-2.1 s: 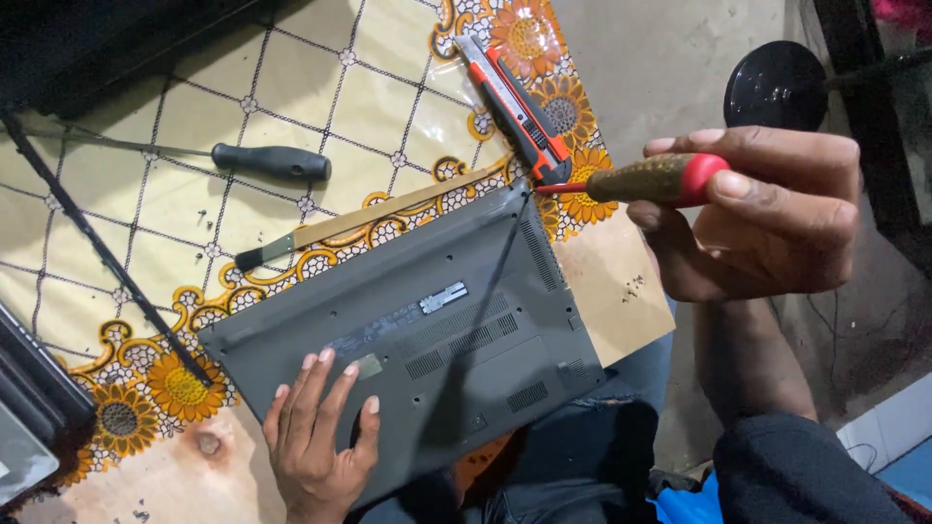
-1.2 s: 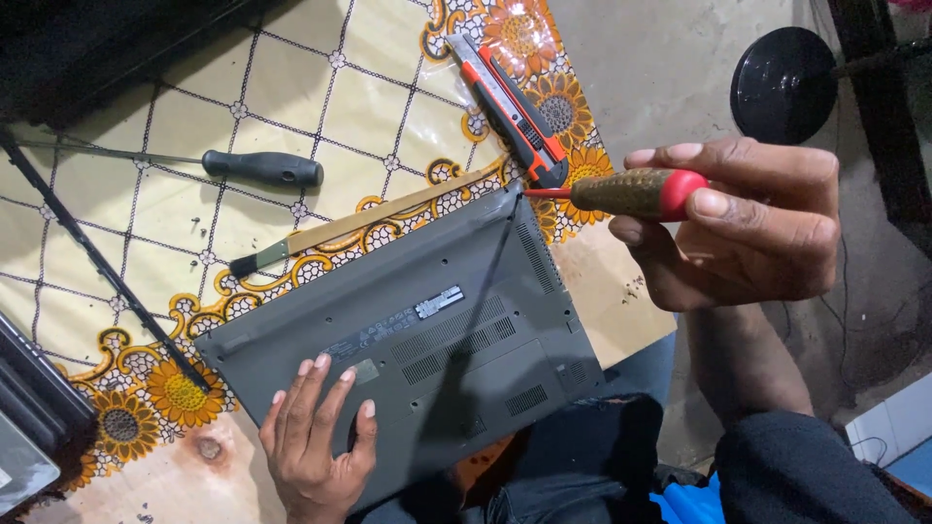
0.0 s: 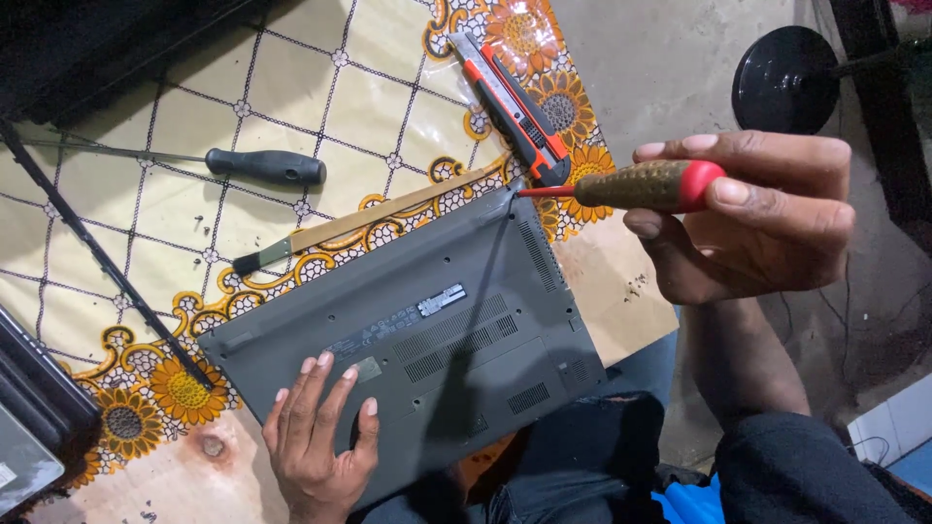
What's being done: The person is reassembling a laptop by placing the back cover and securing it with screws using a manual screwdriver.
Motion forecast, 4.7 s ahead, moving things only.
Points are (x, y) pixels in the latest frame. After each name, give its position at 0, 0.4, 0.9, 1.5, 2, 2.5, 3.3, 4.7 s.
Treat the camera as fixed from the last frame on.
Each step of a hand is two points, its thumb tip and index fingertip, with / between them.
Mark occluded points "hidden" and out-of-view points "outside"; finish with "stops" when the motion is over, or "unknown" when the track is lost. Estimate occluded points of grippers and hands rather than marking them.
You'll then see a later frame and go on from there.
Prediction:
red and olive-handled screwdriver: (629, 186) (632, 187) (649, 244) (551, 323) (587, 330) (585, 325) (506, 366) (650, 200)
left hand: (367, 400)/(352, 373) (365, 400)/(352, 373) (380, 379)/(374, 355) (410, 389)/(398, 372) (397, 394)/(376, 387) (386, 400)/(373, 399) (404, 395)/(367, 369) (406, 370)/(390, 359)
right hand: (642, 220)/(732, 202) (644, 203)/(740, 198) (720, 245)/(782, 211) (615, 325)/(656, 296) (701, 328)/(661, 293) (707, 311)/(662, 275) (602, 369)/(500, 338) (633, 210)/(766, 221)

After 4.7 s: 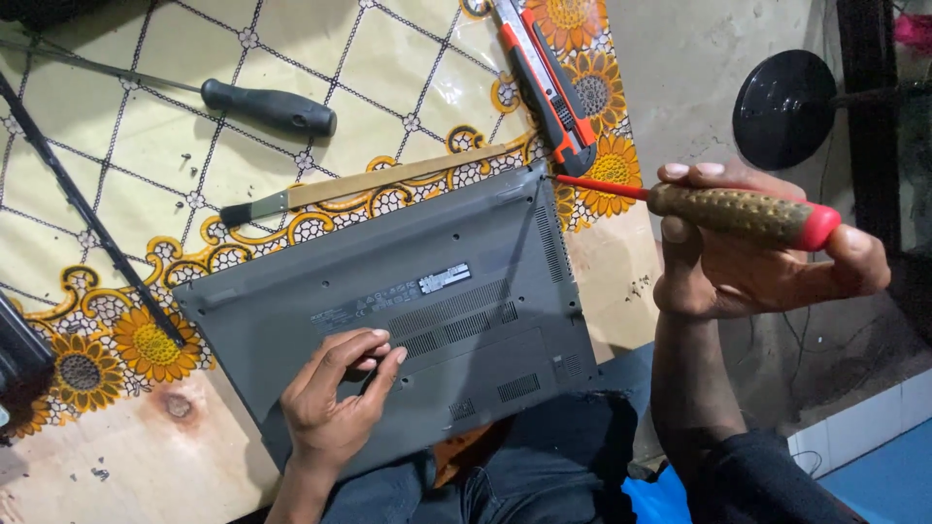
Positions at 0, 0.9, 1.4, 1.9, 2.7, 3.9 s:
red and olive-handled screwdriver: (699, 205) (678, 217) (659, 211) (669, 196) (624, 182) (621, 218)
right hand: (673, 213)/(831, 243) (646, 218)/(784, 259) (761, 248)/(663, 177) (634, 210)/(765, 232) (658, 188)/(694, 198) (646, 252)/(678, 237)

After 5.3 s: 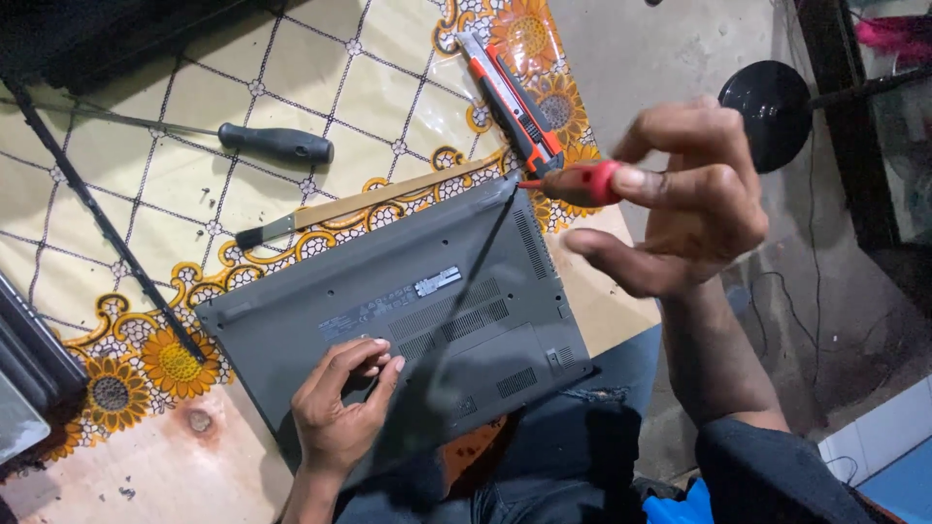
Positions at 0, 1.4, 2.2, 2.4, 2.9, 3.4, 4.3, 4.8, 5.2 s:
red and olive-handled screwdriver: (572, 183) (570, 182) (570, 183) (572, 174) (575, 174) (581, 174) (575, 171) (565, 173) (551, 181)
right hand: (569, 247)/(626, 182) (602, 202)/(619, 202) (582, 198)/(626, 212) (567, 194)/(621, 186) (622, 218)/(620, 183) (613, 195)/(646, 171) (546, 191)/(620, 167) (598, 197)/(609, 174) (572, 200)/(595, 197)

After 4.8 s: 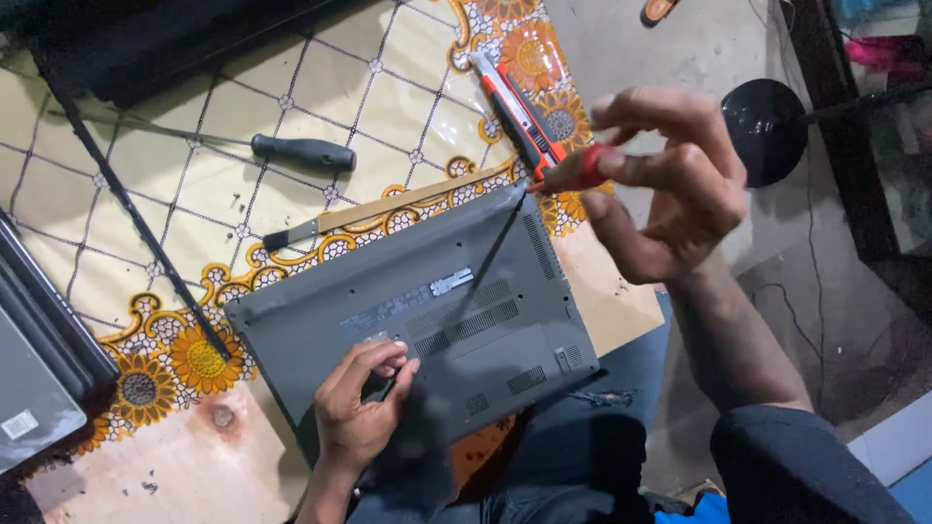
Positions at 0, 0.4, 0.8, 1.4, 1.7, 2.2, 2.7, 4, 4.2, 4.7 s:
red and olive-handled screwdriver: (571, 172) (558, 179) (560, 177) (586, 179) (595, 187) (708, 224) (510, 311) (550, 372) (534, 383) (512, 393)
left hand: (410, 363)/(403, 349) (408, 364)/(404, 350) (410, 367)/(403, 352) (412, 371)/(405, 356) (417, 372)/(409, 357) (414, 368)/(408, 357) (277, 315)/(283, 312) (375, 380)/(385, 370) stops
right hand: (600, 192)/(610, 172) (578, 195)/(598, 193) (586, 189)/(605, 174) (570, 185)/(629, 169) (574, 168)/(635, 179) (714, 222)/(830, 235) (538, 302)/(565, 268) (590, 384)/(645, 349) (568, 389)/(618, 369) (541, 397)/(591, 395)

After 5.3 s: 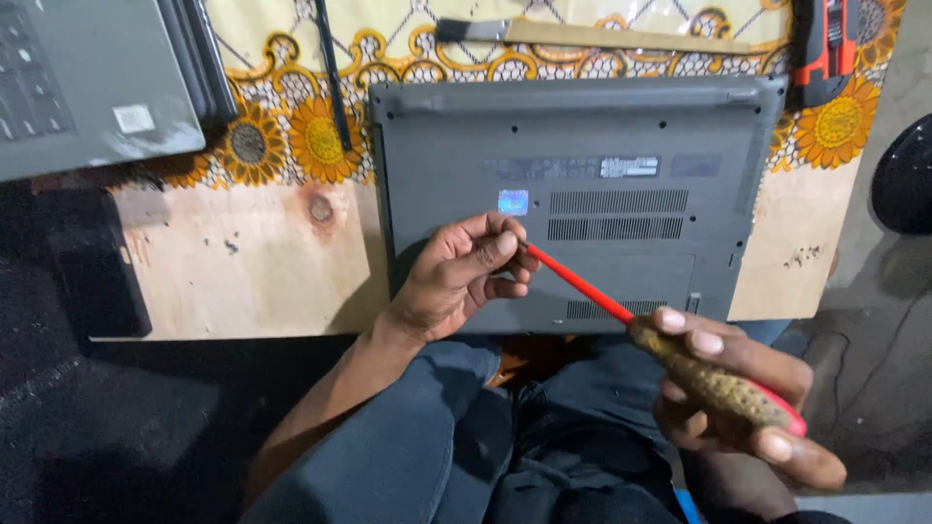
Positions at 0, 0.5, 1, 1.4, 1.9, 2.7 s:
red and olive-handled screwdriver: (670, 351) (686, 353) (749, 361) (833, 458) (751, 464) (841, 475)
left hand: (509, 243)/(522, 241) (517, 248)/(526, 244) (555, 275)/(570, 258) (588, 319)/(594, 300) (562, 335)/(651, 269) (559, 340)/(652, 272)
right hand: (683, 413)/(770, 446) (818, 431)/(741, 352) outside/(807, 353) (849, 489)/(905, 470) outside/(782, 454) (818, 485)/outside

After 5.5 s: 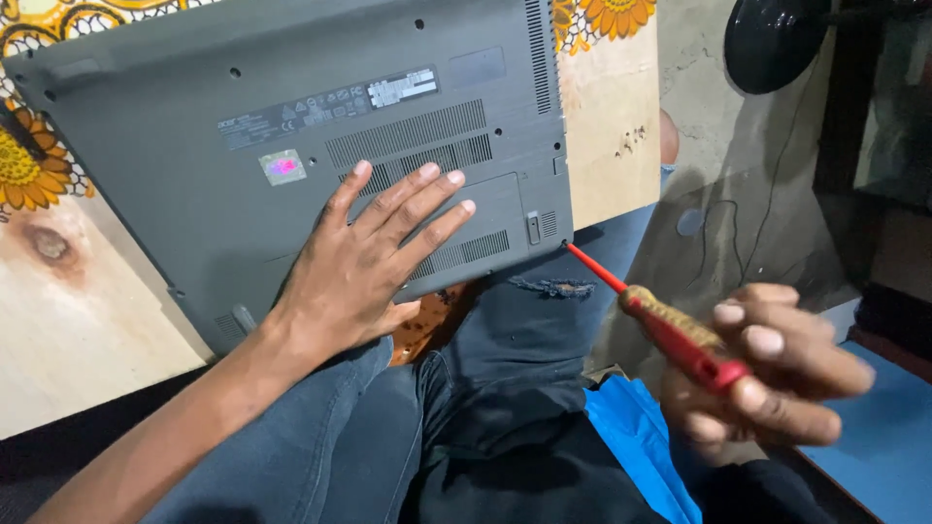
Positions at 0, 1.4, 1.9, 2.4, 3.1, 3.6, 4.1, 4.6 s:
red and olive-handled screwdriver: (658, 320) (668, 320) (668, 321) (662, 325) (672, 320) (680, 329) (711, 299) (648, 333)
left hand: (417, 307)/(471, 205) (417, 305)/(471, 205) (419, 306)/(474, 205) (421, 309)/(477, 206) (421, 307)/(476, 209) (426, 317)/(468, 211) outside outside
right hand: (692, 412)/(743, 385) (776, 337)/(813, 360) (711, 360)/(765, 389) (708, 413)/(739, 399) (707, 369)/(748, 393) (711, 361)/(777, 383) (711, 326)/(750, 272) (724, 320)/(647, 290)

